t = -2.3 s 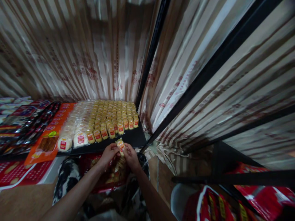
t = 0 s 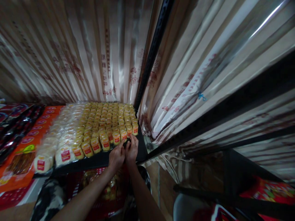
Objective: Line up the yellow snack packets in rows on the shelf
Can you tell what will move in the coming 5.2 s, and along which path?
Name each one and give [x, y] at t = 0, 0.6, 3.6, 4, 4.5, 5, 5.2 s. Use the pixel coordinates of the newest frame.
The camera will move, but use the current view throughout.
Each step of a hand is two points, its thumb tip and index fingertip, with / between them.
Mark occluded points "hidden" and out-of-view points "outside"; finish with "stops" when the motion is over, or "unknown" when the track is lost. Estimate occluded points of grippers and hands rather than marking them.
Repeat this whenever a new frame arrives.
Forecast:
yellow snack packet with red label: hidden hidden [113, 171] [115, 170] [123, 154] [132, 144] [132, 138]
left hand: [121, 148]/[124, 139] [121, 149]/[125, 141] [103, 188]/[105, 182] [111, 184]/[112, 176] [120, 166]/[120, 159] [127, 154]/[127, 145] [126, 153]/[127, 142]
right hand: [130, 142]/[129, 135] [130, 144]/[126, 137] [108, 183]/[107, 179] [115, 180]/[113, 173] [126, 165]/[127, 155] [130, 151]/[133, 144] [132, 145]/[137, 137]

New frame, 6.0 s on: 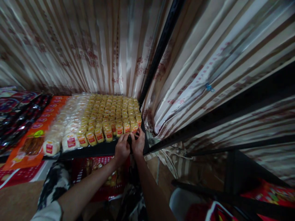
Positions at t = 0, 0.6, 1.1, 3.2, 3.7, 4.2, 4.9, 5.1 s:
yellow snack packet with red label: hidden hidden hidden hidden hidden hidden [119, 161] [122, 156]
right hand: [133, 133]/[138, 127] [135, 134]/[134, 131] [137, 135]/[133, 132] unknown

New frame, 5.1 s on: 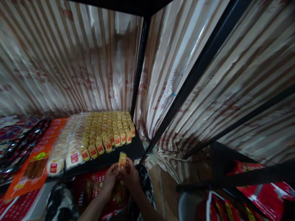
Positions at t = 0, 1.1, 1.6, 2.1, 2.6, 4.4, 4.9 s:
yellow snack packet with red label: [122, 161] [134, 140] [136, 136] [134, 135] stops
left hand: [121, 166]/[122, 164] [129, 149]/[130, 145] [132, 146]/[132, 142] [131, 146]/[131, 142] [130, 147]/[131, 142] [117, 181]/[121, 174] unknown
right hand: [123, 167]/[123, 158] [135, 145]/[137, 139] [137, 141]/[139, 136] [136, 140]/[136, 133] [134, 138]/[136, 133] [121, 169]/[117, 167] [108, 189]/[104, 189]

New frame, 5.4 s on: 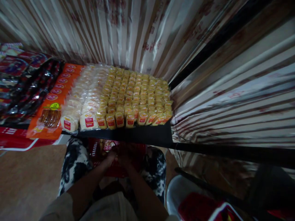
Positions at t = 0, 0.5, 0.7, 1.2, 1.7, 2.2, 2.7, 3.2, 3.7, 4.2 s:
yellow snack packet with red label: hidden hidden hidden [141, 148] [148, 130] [176, 96] [178, 89] hidden hidden hidden
left hand: [119, 150]/[121, 148] [121, 151]/[121, 149] [126, 156]/[126, 148] [139, 157]/[134, 147] [148, 133]/[145, 121] [178, 92]/[180, 84] [180, 90]/[185, 88] [173, 93]/[173, 96] [175, 92]/[174, 94] [174, 90]/[174, 91]

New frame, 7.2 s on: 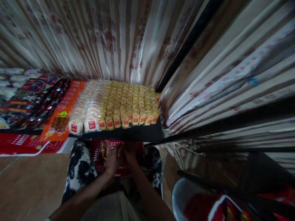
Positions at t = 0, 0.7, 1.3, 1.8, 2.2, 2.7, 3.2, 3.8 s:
yellow snack packet with red label: [119, 151] [130, 150] [137, 140] [141, 138] [148, 133] [154, 116] [164, 94] [163, 99]
left hand: [119, 154]/[118, 145] [125, 157]/[128, 148] [134, 142]/[134, 140] [141, 138]/[138, 138] [146, 136]/[143, 133] [156, 114]/[155, 110] [164, 94]/[165, 91] [162, 99]/[162, 99]
right hand: [122, 147]/[121, 146] [134, 148]/[133, 146] [147, 141]/[145, 137] [150, 138]/[147, 134] [150, 136]/[148, 130] [162, 125]/[162, 119] [155, 120]/[159, 114] [155, 120]/[159, 114]

